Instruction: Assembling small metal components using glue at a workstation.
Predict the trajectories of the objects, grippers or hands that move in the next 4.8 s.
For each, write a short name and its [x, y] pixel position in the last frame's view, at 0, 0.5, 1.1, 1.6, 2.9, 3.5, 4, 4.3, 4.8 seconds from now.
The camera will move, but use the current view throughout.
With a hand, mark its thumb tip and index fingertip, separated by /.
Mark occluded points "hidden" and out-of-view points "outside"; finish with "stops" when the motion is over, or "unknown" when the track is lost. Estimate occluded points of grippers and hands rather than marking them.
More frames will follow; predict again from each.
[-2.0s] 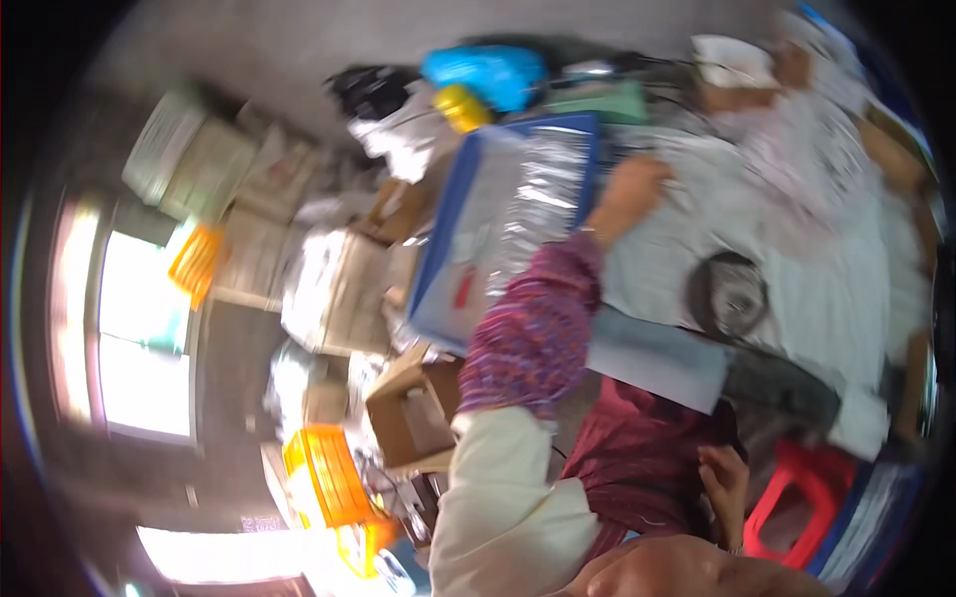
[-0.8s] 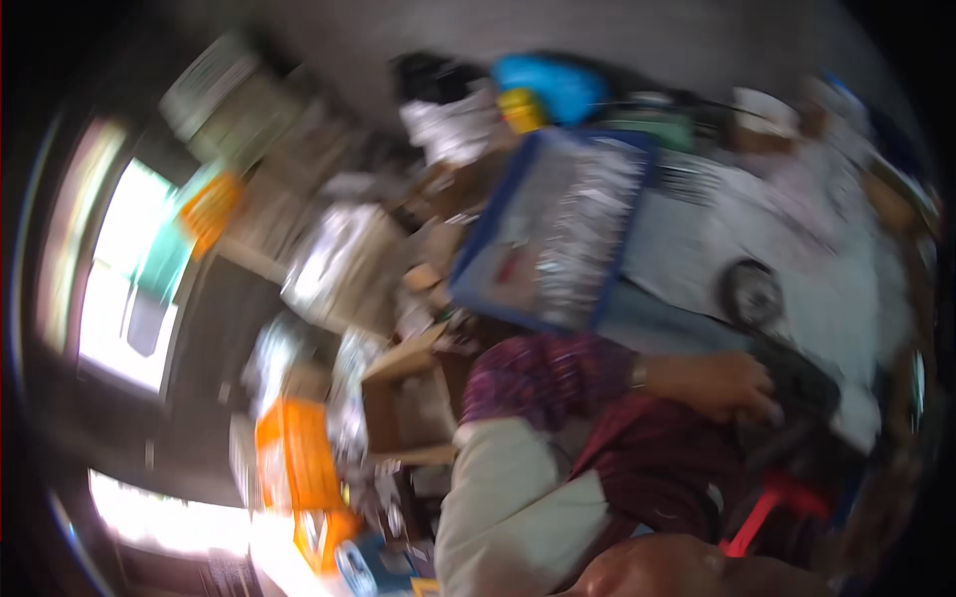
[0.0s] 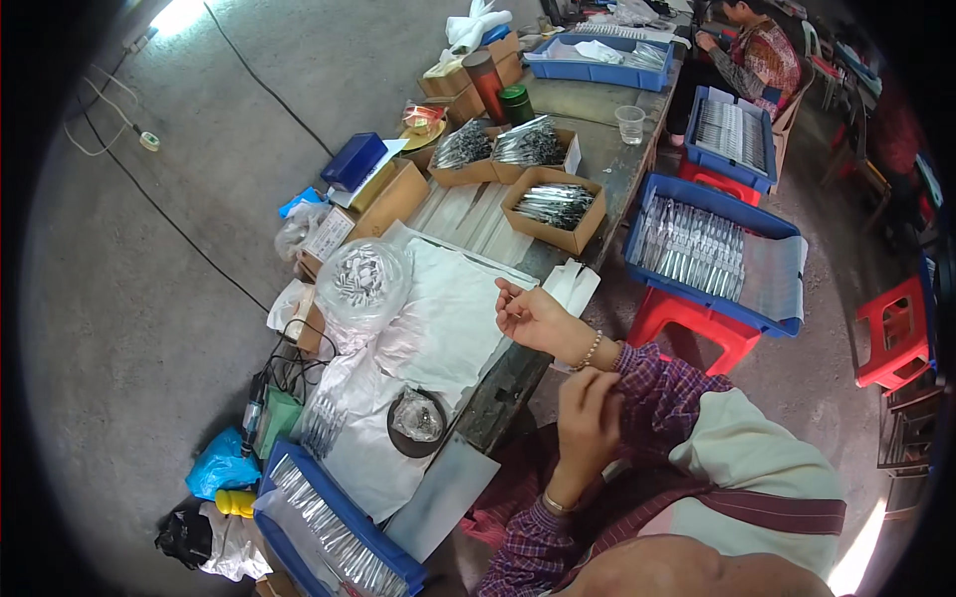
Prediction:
left hand: [620, 399]/[619, 377] [610, 400]/[597, 377] [609, 402]/[589, 379] [598, 404]/[591, 391] [591, 447]/[590, 438] [606, 458]/[608, 450] [615, 463]/[616, 458] stops
right hand: [507, 311]/[497, 284] [507, 320]/[502, 291] [482, 307]/[478, 287] [480, 327]/[471, 311] [521, 398]/[509, 394] [560, 178]/[556, 173] [556, 181]/[556, 174] [556, 182]/[557, 174] [557, 189]/[557, 175]

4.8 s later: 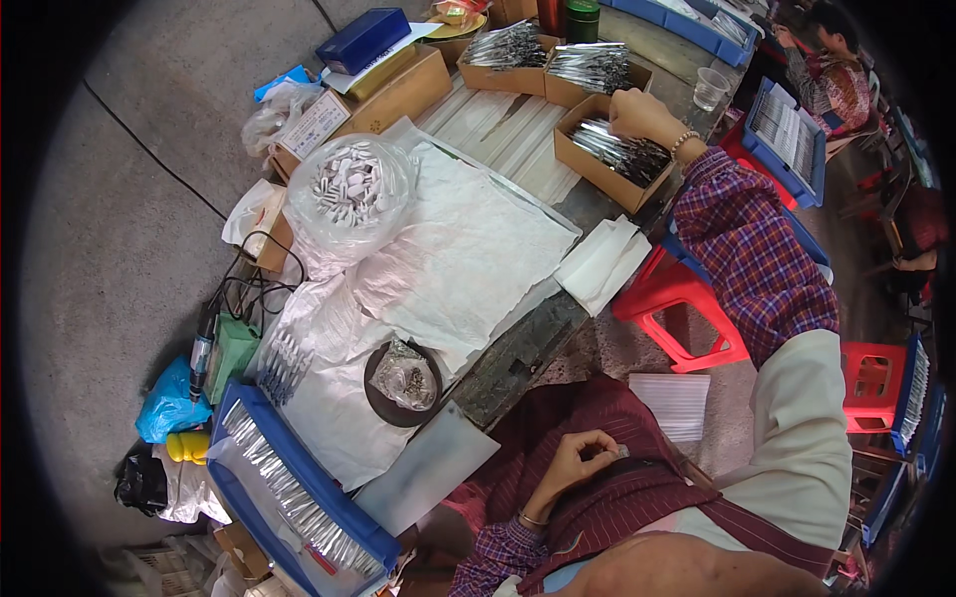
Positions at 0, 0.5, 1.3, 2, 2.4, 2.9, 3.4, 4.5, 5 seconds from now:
slim silver metal tool: hidden [608, 113] [614, 277] [598, 418] [597, 428] [599, 435] [595, 430] stops
left hand: [613, 456]/[614, 452] [604, 450]/[604, 447] [584, 426]/[577, 422] [583, 421]/[580, 416] [578, 420]/[578, 415] [574, 421]/[575, 417] [573, 420]/[575, 415] [564, 414]/[538, 383] [570, 418]/[543, 384]
right hand: [614, 129]/[615, 112] [617, 119]/[618, 112] [637, 352]/[627, 344] [594, 418]/[589, 412] [589, 426]/[586, 419] [586, 432]/[585, 425] [584, 426]/[582, 422] [592, 432]/[579, 415] [596, 437]/[579, 415]

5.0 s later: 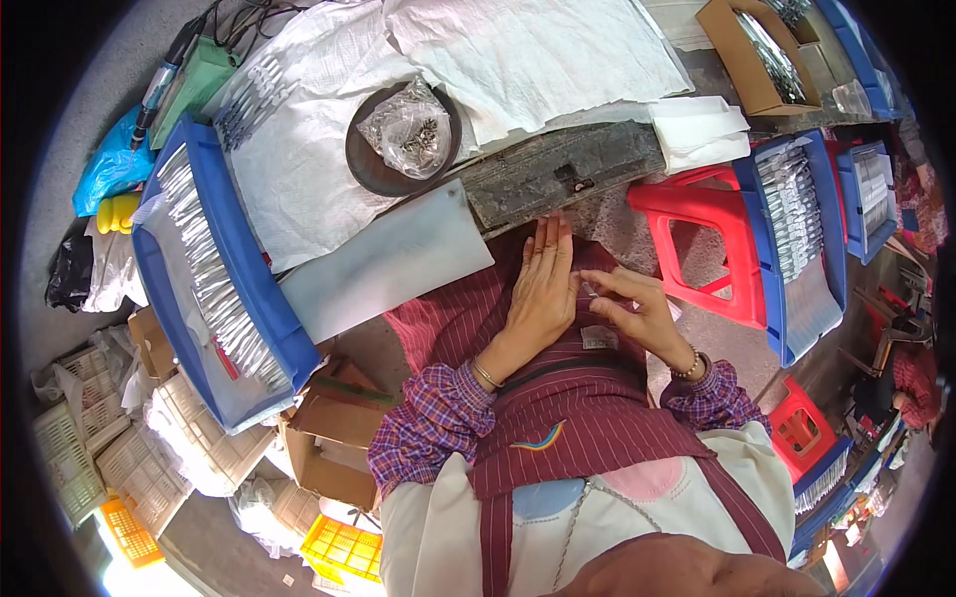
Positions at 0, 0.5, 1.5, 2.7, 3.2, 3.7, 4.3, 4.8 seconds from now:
slim silver metal tool: [595, 294] [617, 297] [635, 283] [620, 326] [620, 327] [613, 330] [640, 325] [637, 325]
left hand: [572, 271]/[563, 218] [575, 271]/[570, 225] [572, 289]/[585, 268] [562, 295]/[601, 295] [561, 301]/[601, 304] [563, 297]/[590, 295] [565, 328]/[595, 311] [564, 328]/[595, 308]
right hand: [595, 307]/[588, 273] [612, 282]/[601, 273] [640, 251]/[630, 265] [625, 347]/[607, 334] [623, 352]/[605, 339] [616, 343]/[607, 332] [638, 300]/[605, 305] [632, 304]/[599, 314]

